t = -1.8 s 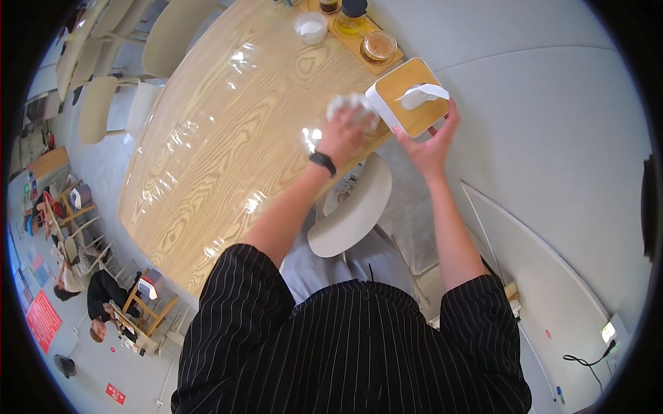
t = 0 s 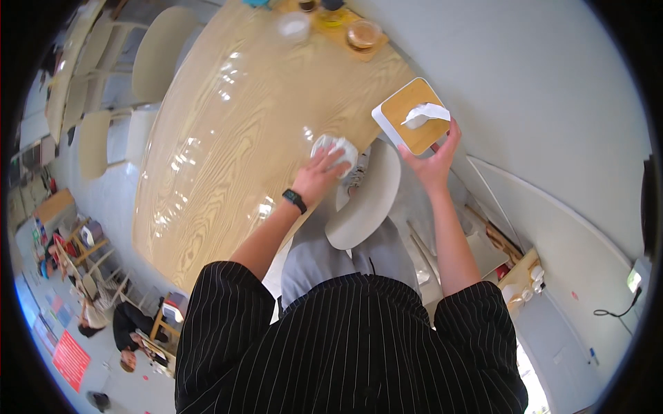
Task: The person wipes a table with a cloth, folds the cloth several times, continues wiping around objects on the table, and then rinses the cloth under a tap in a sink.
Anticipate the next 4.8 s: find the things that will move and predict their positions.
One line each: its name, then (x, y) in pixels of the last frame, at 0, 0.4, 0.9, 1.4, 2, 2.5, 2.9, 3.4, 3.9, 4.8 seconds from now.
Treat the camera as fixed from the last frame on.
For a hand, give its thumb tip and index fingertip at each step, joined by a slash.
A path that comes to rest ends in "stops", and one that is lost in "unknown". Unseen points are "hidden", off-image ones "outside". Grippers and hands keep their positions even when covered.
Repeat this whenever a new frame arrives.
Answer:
white cleaning cloth: (335, 154) (308, 169) (318, 52) (334, 123) (300, 190) (213, 138) (239, 87) (222, 26) (244, 23) (228, 5)
white tissue box with wooden lid: (412, 117) (373, 96) (393, 110) (360, 73) (316, 58) (326, 49) stops
left hand: (333, 171)/(349, 162) (313, 190)/(323, 175) (323, 70)/(336, 53) (334, 142)/(348, 125) (301, 204)/(308, 189) (230, 152)/(223, 132) (249, 105)/(256, 84) (239, 33)/(239, 15) (248, 40)/(256, 19) (235, 18)/outside
right hand: (403, 146)/(449, 114) (370, 124)/(412, 88) (385, 143)/(428, 105) (358, 106)/(403, 63) (321, 82)/(353, 36) (330, 79)/(369, 37) (333, 122)/(359, 90) (303, 142)/(307, 115) (302, 143)/(304, 118) (261, 127)/(264, 100)

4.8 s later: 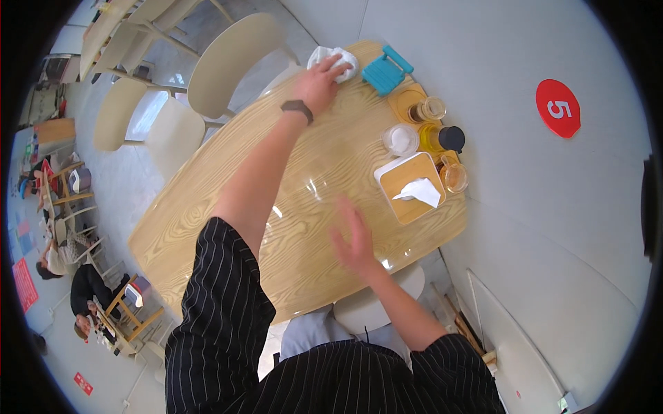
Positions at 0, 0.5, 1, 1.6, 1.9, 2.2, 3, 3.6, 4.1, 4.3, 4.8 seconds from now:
white cleaning cloth: (333, 63) (299, 106) (244, 160) (301, 283) (206, 189) (322, 254) (352, 247) (274, 297) (252, 311) (281, 292) (380, 228)
left hand: (333, 83)/(352, 68) (302, 127)/(312, 110) (249, 179)/(254, 162) (298, 292)/(309, 286) (223, 201)/(222, 185) (319, 262)/(334, 254) (351, 261)/(364, 257) (273, 309)/(282, 305) (254, 322)/(260, 317) (282, 307)/(290, 302) (374, 246)/(390, 239)
right hand: (331, 228)/(340, 201) (331, 186)/(348, 156) (318, 240)/(329, 215) (330, 271)/(341, 251) (347, 277)/(357, 259) (367, 290)/(378, 273) (364, 298)/(375, 284) (340, 289)/(351, 275) (316, 284)/(326, 269) (333, 286)/(344, 271) (389, 283)/(400, 269)

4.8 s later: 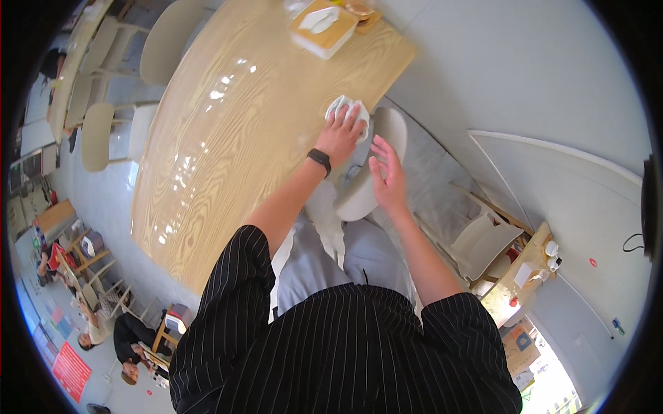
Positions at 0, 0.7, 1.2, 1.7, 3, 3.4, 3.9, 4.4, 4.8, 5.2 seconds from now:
white cleaning cloth: (348, 117) (386, 74) (311, 182) (262, 258) (224, 282) (177, 250) (146, 215) (192, 257) (251, 288) (229, 290)
left hand: (351, 140)/(364, 124) (382, 95)/(397, 86) (316, 200)/(325, 193) (269, 272)/(273, 267) (235, 286)/(226, 280) (188, 252)/(179, 248) (151, 217)/(144, 213) (194, 257)/(190, 256) (255, 290)/(253, 287) (233, 302)/(228, 290)
right hand: (373, 157)/(380, 138) (417, 136)/(423, 120) (371, 196)/(385, 172) (317, 283)/(328, 263) (301, 310)/(306, 292) (255, 302)/(257, 285) (213, 299)/(213, 283) (222, 307)/(224, 293) (248, 323)/(251, 312) (254, 325)/(260, 316)

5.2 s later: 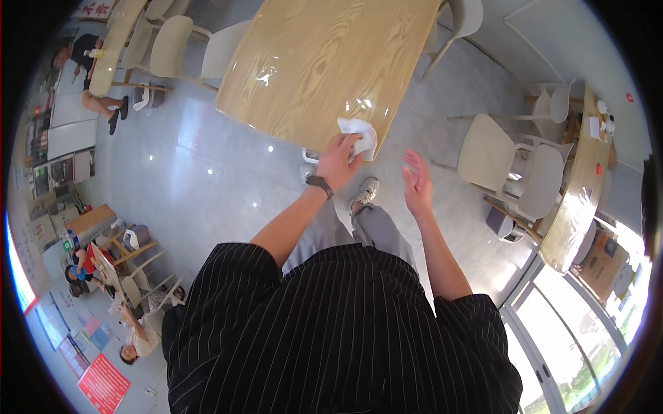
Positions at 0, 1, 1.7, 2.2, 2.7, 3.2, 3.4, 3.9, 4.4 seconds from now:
white cleaning cloth: (358, 137) (288, 109) (253, 112) (262, 56) (255, 62) (245, 87) (237, 76) (245, 41) (256, 35)
left hand: (363, 157)/(356, 140) (278, 126)/(281, 122) (257, 123)/(258, 115) (260, 66)/(260, 57) (257, 66)/(255, 60) (248, 84)/(244, 75) (238, 74)/(239, 64) (242, 48)/(248, 36) (248, 47)/(258, 33)
right hand: (403, 168)/(409, 151) (286, 135)/(287, 116) (262, 136)/(260, 121) (260, 78)/(263, 61) (255, 85)/(260, 74) (257, 71)/(262, 73) (257, 58)/(263, 60) (263, 56)/(271, 59) (268, 55)/(277, 49)

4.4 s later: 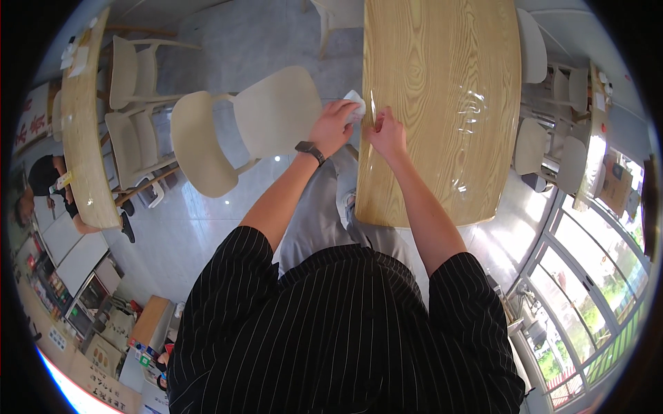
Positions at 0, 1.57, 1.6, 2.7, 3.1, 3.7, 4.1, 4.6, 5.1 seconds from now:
white cleaning cloth: (353, 107) (345, 142) (346, 141) (373, 55) (373, 22) (363, 147) (359, 190) (338, 212) (357, 168)
left hand: (349, 125)/(357, 105) (339, 133)/(345, 125) (338, 129)/(343, 121) (373, 63)/(370, 36) (378, 31)/(370, 8) (366, 158)/(360, 133) (359, 199)/(354, 179) (338, 218)/(334, 201) (364, 189)/(371, 169)
right hand: (371, 127)/(380, 118) (379, 126)/(389, 119) (379, 125)/(389, 119) (381, 136)/(390, 129) (383, 140)/(392, 133) (378, 132)/(383, 122) (381, 170)/(385, 158) (368, 202)/(369, 186) (369, 212)/(368, 195)

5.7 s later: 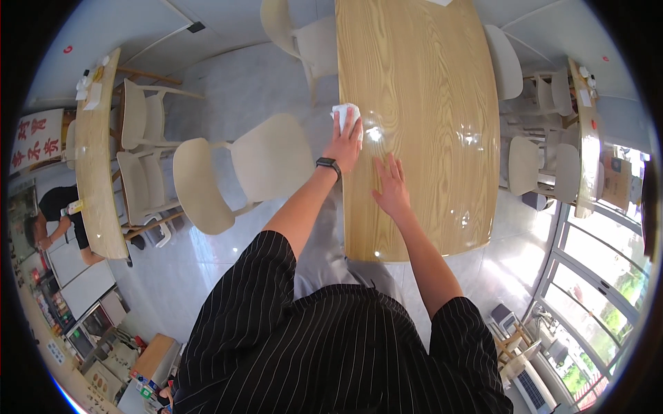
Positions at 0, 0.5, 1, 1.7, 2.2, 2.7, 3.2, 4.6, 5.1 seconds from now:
white cleaning cloth: (346, 117) (347, 65) (345, 21) outside (337, 51) (341, 151) (342, 229) (407, 229) (402, 225)
left hand: (359, 142)/(358, 120) (359, 85)/(357, 60) (355, 35)/(354, 16) outside (348, 59)/(328, 42) (349, 162)/(331, 142) (346, 234)/(330, 220) (401, 219)/(402, 228) (389, 220)/(377, 219)
right hand: (375, 191)/(377, 159) (357, 150)/(366, 107) (350, 86)/(357, 50) (344, 89)/(353, 51) (348, 100)/(357, 64) (358, 180)/(365, 146) (358, 248)/(361, 223) (419, 225)/(415, 220) (422, 228)/(422, 218)

